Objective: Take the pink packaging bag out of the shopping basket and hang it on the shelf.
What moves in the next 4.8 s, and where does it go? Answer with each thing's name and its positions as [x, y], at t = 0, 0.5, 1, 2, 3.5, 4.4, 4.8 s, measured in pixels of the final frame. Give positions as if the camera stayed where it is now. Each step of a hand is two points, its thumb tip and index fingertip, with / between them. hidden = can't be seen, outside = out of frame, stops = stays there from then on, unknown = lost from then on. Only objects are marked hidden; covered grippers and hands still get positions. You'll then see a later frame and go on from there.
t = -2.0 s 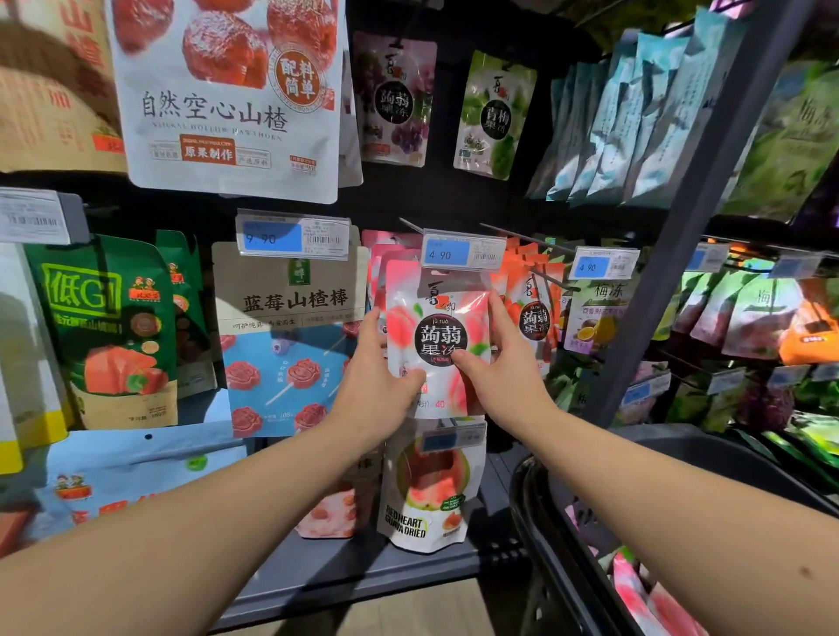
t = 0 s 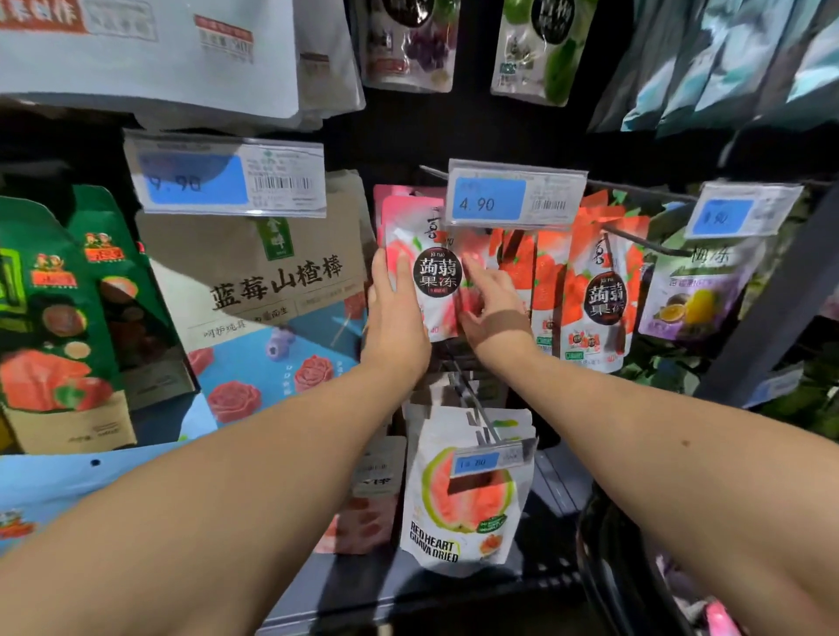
left hand: [413, 322]/[400, 253] [485, 417]/[487, 384] outside outside outside outside outside
right hand: [464, 308]/[464, 254] [538, 407]/[523, 347] outside outside outside outside outside

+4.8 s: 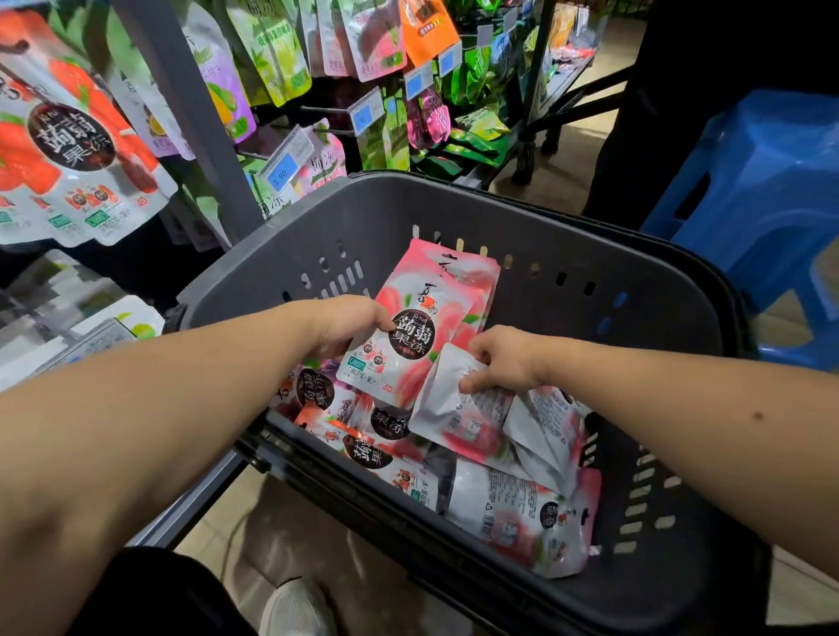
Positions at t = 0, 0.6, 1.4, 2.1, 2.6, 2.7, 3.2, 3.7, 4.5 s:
pink peach jelly pouch: [402, 338] [367, 346] [378, 243] hidden hidden hidden hidden hidden hidden
pink peach jelly pouch: [465, 409] [394, 297] [404, 301] [393, 278] [364, 240] [346, 221] [215, 202] outside outside
pink peach jelly pouch: hidden [474, 383] [474, 383] [452, 378] [461, 346] [462, 324] [365, 197] [150, 323] outside
left hand: [391, 330]/[384, 351] [374, 294]/[361, 308] [406, 263]/[417, 306] [382, 277]/[361, 301] [354, 238]/[345, 264] [336, 221]/[327, 253] [224, 194]/[221, 231] outside outside
right hand: [459, 390]/[487, 372] [452, 305]/[443, 306] [439, 307]/[429, 323] [464, 421]/[480, 391] [489, 347]/[498, 335] [492, 331]/[511, 316] [400, 191]/[409, 198] [276, 263]/[236, 299] outside

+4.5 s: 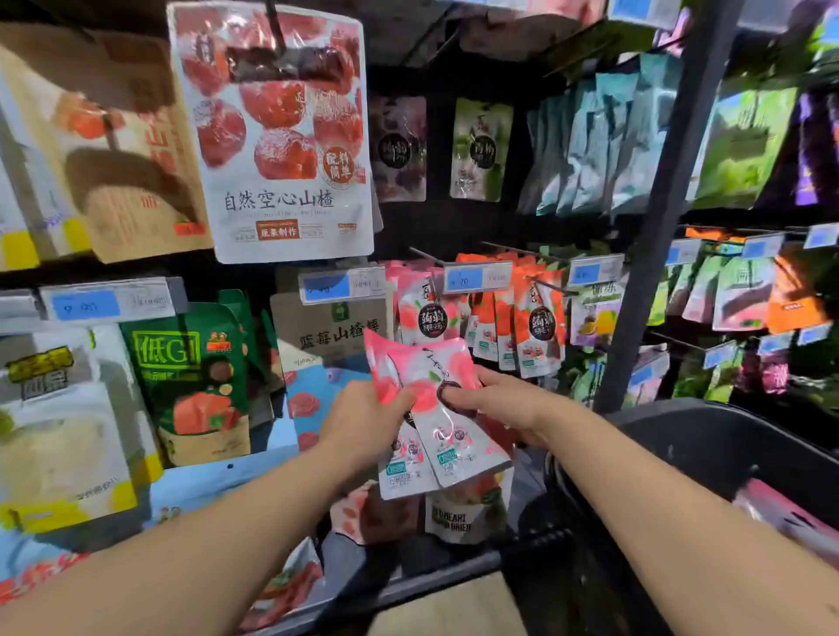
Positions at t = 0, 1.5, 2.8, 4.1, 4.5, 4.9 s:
pink peach jelly pouch: hidden hidden hidden [390, 390] [392, 387] [375, 375]
pink peach jelly pouch: [397, 426] [417, 391] [414, 386] [450, 359] [459, 355] [437, 333]
pink peach jelly pouch: [448, 407] [465, 350] [404, 290] stops
left hand: [417, 382]/[384, 424] [402, 367]/[377, 400] [406, 361]/[394, 392] [391, 360]/[373, 400] [390, 359]/[374, 401] [366, 348]/[356, 392]
right hand: [443, 396]/[455, 374] [461, 362]/[490, 317] [437, 361]/[453, 337] [457, 378]/[496, 320] [465, 373]/[502, 321] [451, 354]/[466, 334]

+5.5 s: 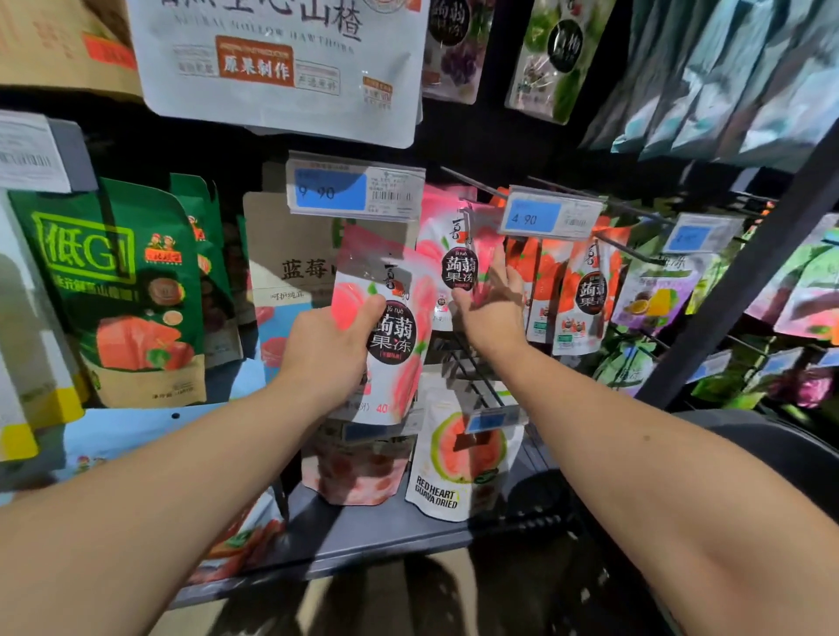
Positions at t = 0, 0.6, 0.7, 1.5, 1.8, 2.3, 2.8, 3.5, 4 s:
pink peach jelly pouch: [383, 330] [473, 338] [488, 329] [512, 314] [511, 315] [516, 315] [516, 310] [477, 272] [458, 255]
pink peach jelly pouch: [458, 266] [476, 229] [476, 229] [476, 229] [476, 229] [476, 229] [476, 229] hidden hidden
left hand: [376, 288]/[350, 349] [466, 311]/[456, 348] [481, 351]/[465, 339] [466, 348]/[467, 282] [470, 344]/[467, 276] [474, 345]/[466, 275] [478, 341]/[470, 273] [456, 326]/[437, 252] [432, 310]/[422, 237]
right hand: [454, 291]/[485, 273] [473, 387]/[521, 300] [485, 378]/[532, 300] [509, 359]/[555, 294] [512, 356]/[554, 292] [517, 355]/[556, 292] [521, 348]/[556, 285] [487, 322]/[511, 258] [469, 304]/[483, 253]

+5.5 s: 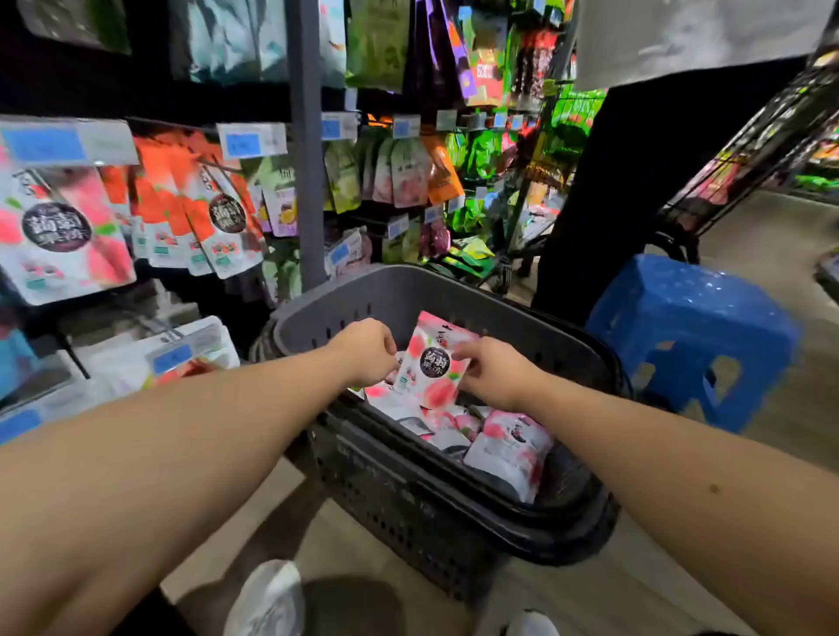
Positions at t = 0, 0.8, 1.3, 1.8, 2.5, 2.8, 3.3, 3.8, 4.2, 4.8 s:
pink peach jelly pouch: [509, 450] [513, 431] [502, 413] [467, 371] [382, 332] [374, 325] [367, 323] [361, 314] [375, 324] [364, 300]
pink peach jelly pouch: hidden hidden hidden hidden [401, 427] [387, 409] [395, 418] [430, 373] [427, 338] [382, 343]
left hand: [389, 359]/[390, 361] [418, 433]/[426, 404] [407, 436]/[419, 415] [434, 391]/[428, 402] [391, 332]/[374, 340] [381, 327]/[364, 333] [375, 324]/[359, 331] [369, 317]/[354, 323] [401, 297]/[371, 335] [385, 334]/[365, 340]
right hand: [464, 382]/[456, 364] [473, 442]/[513, 440] [483, 422]/[513, 422] [473, 382]/[468, 379] [418, 407]/[426, 410] [364, 430]/[386, 429] [406, 452]/[403, 420] [440, 382]/[441, 376] [438, 338]/[427, 344] [418, 399]/[419, 401]

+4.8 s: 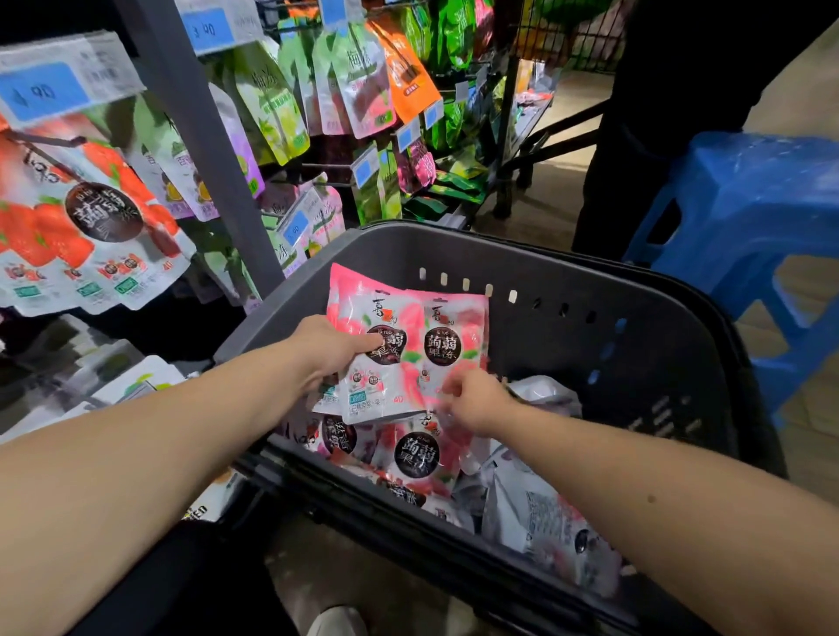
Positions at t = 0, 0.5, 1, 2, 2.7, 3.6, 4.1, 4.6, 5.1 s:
pink peach jelly pouch: [381, 350] [370, 345] [361, 316] [413, 349] [241, 391] outside outside outside outside
pink peach jelly pouch: [418, 452] [411, 442] [484, 361] [469, 355] [327, 358] outside outside outside outside
left hand: [383, 335]/[357, 349] [375, 335]/[352, 346] [362, 304]/[349, 306] [423, 274]/[424, 330] [255, 274]/[249, 360] outside outside outside outside
right hand: [443, 400]/[445, 402] [436, 421]/[446, 401] [511, 322]/[507, 326] [466, 305]/[469, 294] [339, 355]/[335, 339] outside outside outside outside

